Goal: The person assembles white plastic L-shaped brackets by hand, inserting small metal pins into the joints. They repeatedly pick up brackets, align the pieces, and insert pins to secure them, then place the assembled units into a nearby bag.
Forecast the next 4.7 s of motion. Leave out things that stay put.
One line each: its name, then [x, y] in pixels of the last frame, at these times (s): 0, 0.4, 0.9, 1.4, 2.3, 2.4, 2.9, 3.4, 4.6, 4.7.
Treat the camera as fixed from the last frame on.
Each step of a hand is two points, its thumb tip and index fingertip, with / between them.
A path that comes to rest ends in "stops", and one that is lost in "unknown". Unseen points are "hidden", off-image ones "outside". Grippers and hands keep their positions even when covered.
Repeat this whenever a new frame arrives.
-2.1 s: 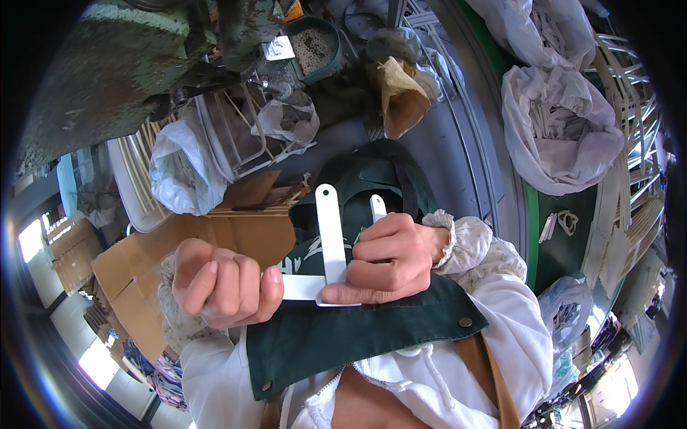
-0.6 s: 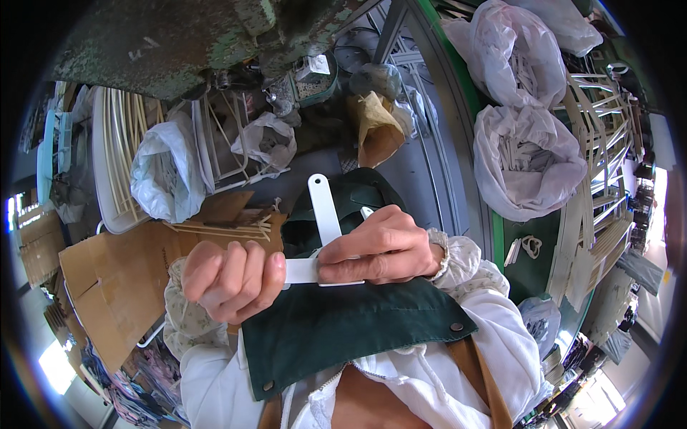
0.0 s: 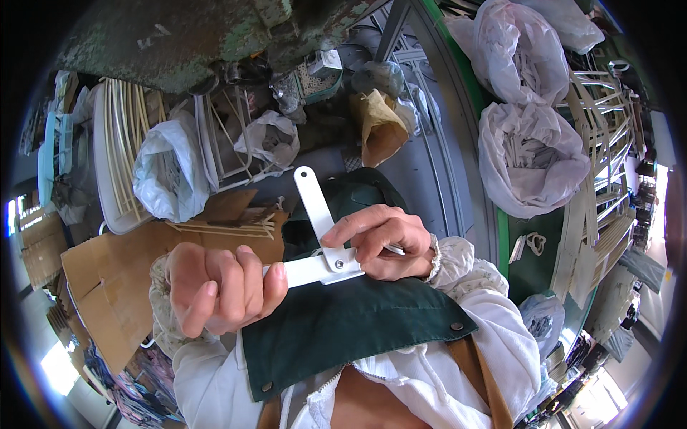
white hinged L-shaped bracket: [327, 252] [337, 261] [338, 265] [374, 253] hidden hidden hidden hidden hidden hidden
bunch of flat white strips: [394, 249] [383, 222] [407, 234] [435, 231] [370, 126] [341, 142] [328, 97] hidden hidden hidden
flat white strip with holes: hidden hidden hidden hidden hidden hidden [292, 89] [297, 103] stops
left hand: [267, 265]/[274, 262] [280, 257]/[288, 253] [306, 272]/[327, 278] [341, 264]/[363, 258] [343, 140]/[355, 136] [317, 143]/[326, 137] [266, 121]/[269, 111] [169, 194]/[161, 212] [190, 172]/[181, 174] [178, 168]/[174, 170]
right hand: [354, 265]/[362, 259] [357, 281]/[355, 281] [363, 276]/[354, 287] [393, 274]/[389, 272] [378, 113]/[364, 89] [338, 125]/[326, 107] [300, 86]/[301, 83] [355, 85]/[353, 93] [342, 78]/[343, 77] [344, 77]/[345, 77]

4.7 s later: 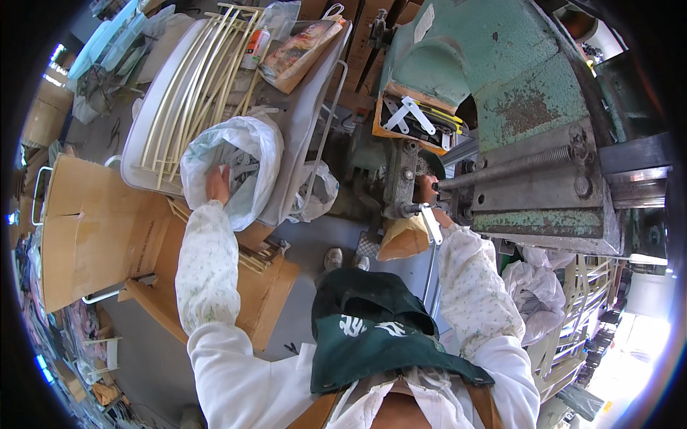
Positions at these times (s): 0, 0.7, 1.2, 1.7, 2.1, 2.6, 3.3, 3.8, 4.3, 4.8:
bunch of flat white strips: hidden hidden hidden hidden hidden [445, 251] [444, 230] [450, 228] [453, 228] [464, 233]
flat white strip with holes: [432, 223] [432, 223] [432, 223] [432, 223] [432, 223] [432, 223] [427, 219] [430, 218] [431, 219] [445, 217]
bunch of white flanged bracket arms: hidden [233, 165] [342, 244] [386, 307] [379, 278] [395, 268] [389, 210] [378, 209] stops
left hand: [233, 166]/[224, 164] [220, 150]/[220, 151] [341, 227]/[346, 229] [393, 310]/[394, 308] [387, 270]/[391, 273] [405, 263]/[409, 262] [412, 218]/[408, 222] [398, 219]/[395, 224] [398, 219]/[395, 219] [397, 220]/[394, 231]
right hand: [427, 189]/[428, 189] [432, 192]/[433, 190] [429, 183]/[429, 180] [429, 206]/[430, 194] [427, 200]/[434, 186] [427, 262]/[428, 249] [427, 229]/[423, 237] [431, 227]/[423, 235] [435, 229]/[427, 236] [454, 226]/[443, 232]

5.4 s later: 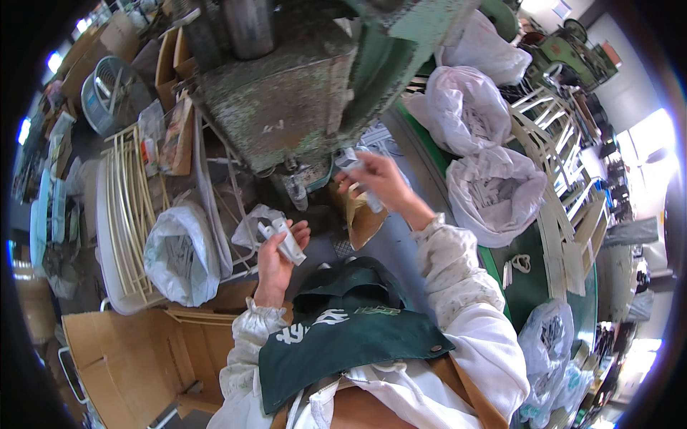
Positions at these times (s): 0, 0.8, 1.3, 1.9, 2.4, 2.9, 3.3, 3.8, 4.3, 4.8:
bunch of flat white strips: [371, 199] [350, 174] [342, 164] [346, 160] [342, 157] [322, 181] [324, 180] [331, 185] stops
bunch of white flanged bracket arms: [282, 240] [282, 242] [278, 230] [279, 230] [281, 209] [270, 196] [267, 195] [257, 212] [256, 205] [255, 203]
left hand: [280, 234]/[288, 222] [288, 230]/[292, 220] [279, 223]/[280, 212] [279, 224]/[280, 212] [286, 200]/[289, 197] [289, 191]/[294, 194] [289, 188]/[296, 197] [283, 205]/[287, 209] stops
right hand: [355, 169]/[346, 157] [303, 164]/[298, 155] [305, 156]/[301, 147] [325, 157]/[323, 146] [297, 176]/[298, 163] [307, 196]/[313, 194] [310, 191]/[315, 198] [316, 195]/[321, 205] stops

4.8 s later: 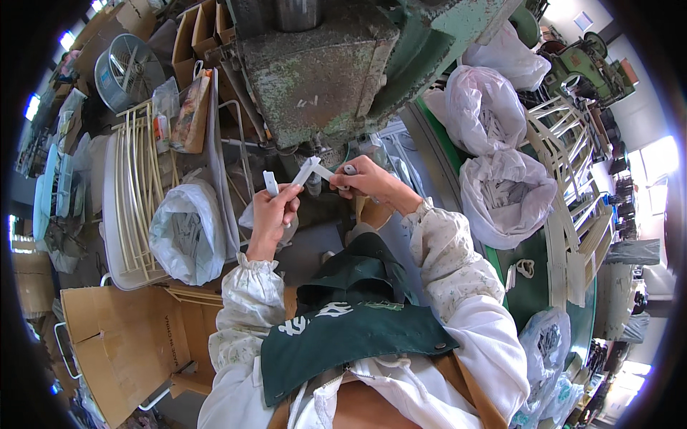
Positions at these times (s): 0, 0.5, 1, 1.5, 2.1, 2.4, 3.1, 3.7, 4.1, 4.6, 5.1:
bunch of flat white strips: [350, 169] [348, 173] [353, 169] [382, 222] [409, 238] [412, 232] [421, 216] [438, 212] [394, 193] [346, 174] [366, 191]
flat white strip with holes: [325, 174] [326, 176] [326, 172] [350, 218] [377, 235] [384, 253] [392, 251] [406, 202] [493, 147] hidden hidden
bunch of white flanged bracket arms: [272, 184] [268, 186] [267, 187] [275, 230] [310, 236] [351, 308] [288, 299] [324, 263] [314, 231] [294, 195] [290, 183]
white flanged bracket arm: [304, 174] [302, 176] [300, 176] [322, 214] [346, 236] [372, 269] [377, 292] [371, 214] hidden hidden hidden
left hand: [297, 187]/[300, 191] [295, 189]/[299, 193] [295, 188]/[299, 192] [304, 228]/[314, 236] [339, 229]/[351, 248] [367, 277]/[366, 257] [355, 286]/[363, 275] [346, 245]/[341, 228] [336, 225]/[343, 231] [311, 176]/[320, 183] [315, 170]/[316, 179]
right hand: [332, 180]/[335, 190] [331, 183]/[334, 191] [333, 177]/[336, 189] [363, 230]/[361, 233] [393, 249]/[380, 240] [397, 240]/[385, 232] [399, 265]/[396, 265] [410, 209]/[410, 202] [490, 132]/[493, 124] [327, 174]/[322, 165] [328, 178]/[325, 184]

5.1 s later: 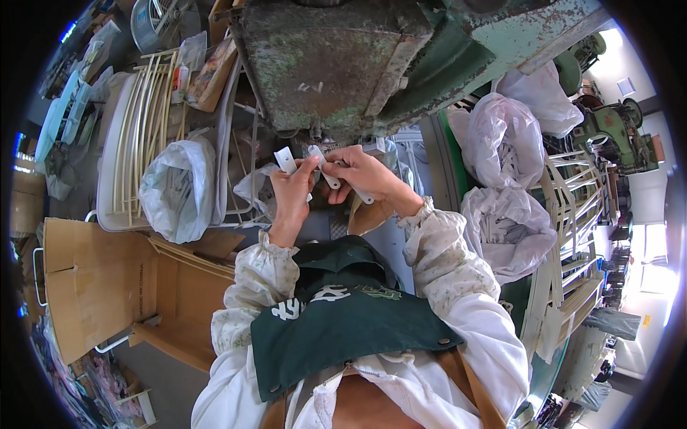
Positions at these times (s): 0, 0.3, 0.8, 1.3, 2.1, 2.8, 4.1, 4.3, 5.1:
bunch of flat white strips: [362, 192] hidden hidden hidden hidden [350, 159] hidden hidden hidden
flat white strip with holes: [325, 169] [330, 161] [330, 161] [330, 161] [330, 161] [328, 163] [374, 163] hidden hidden
bunch of white flanged bracket arms: [288, 164] [290, 201] [282, 207] [275, 201] [270, 187] [285, 169] [270, 199] [277, 215] [295, 183]
white flanged bracket arm: hidden hidden [287, 194] [282, 187] [286, 172] [306, 160] [345, 157] hidden hidden
left hand: [316, 158]/[314, 167] [295, 188]/[306, 183] [284, 201]/[294, 198] [282, 196]/[286, 198] [283, 182]/[286, 178] [305, 168]/[308, 163] [273, 184]/[296, 183] [273, 197]/[292, 193] [321, 184]/[323, 184]
right hand: [326, 169]/[322, 174] [338, 150]/[335, 143] [329, 151]/[324, 140] [331, 150]/[326, 135] [307, 161]/[317, 135] [328, 170]/[333, 175] [389, 173]/[383, 181] [497, 174]/[494, 174] [330, 195]/[319, 155]

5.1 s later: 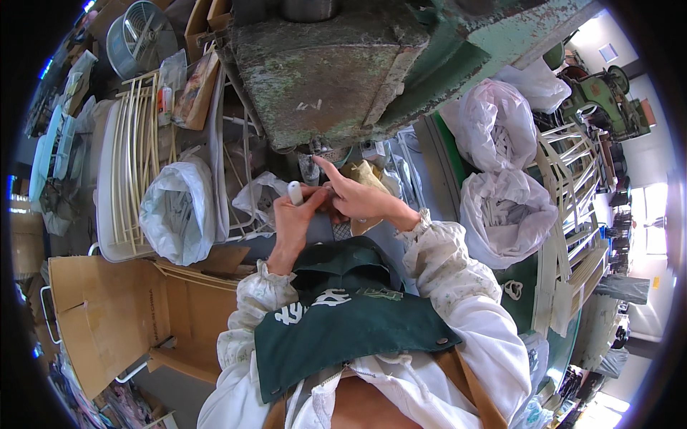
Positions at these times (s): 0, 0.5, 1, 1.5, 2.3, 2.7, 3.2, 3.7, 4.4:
bunch of white flanged bracket arms: [295, 193] [285, 190] [266, 214] [274, 220] [292, 201] [281, 202] [302, 168] [300, 172] [297, 171]
left hand: [321, 191]/[323, 190] [302, 183]/[307, 185] [278, 207]/[281, 202] [270, 226]/[277, 217] [284, 206]/[296, 200] [282, 202]/[286, 200] [303, 171]/[306, 173] [292, 184]/[298, 191] [284, 182]/[292, 190]
right hand: [332, 201]/[315, 162] [326, 182]/[330, 187] [341, 151]/[346, 152] [326, 144]/[327, 139] [322, 155]/[324, 155] [309, 157]/[315, 160] [318, 175]/[325, 185] [328, 181]/[329, 192] [327, 182]/[330, 194]

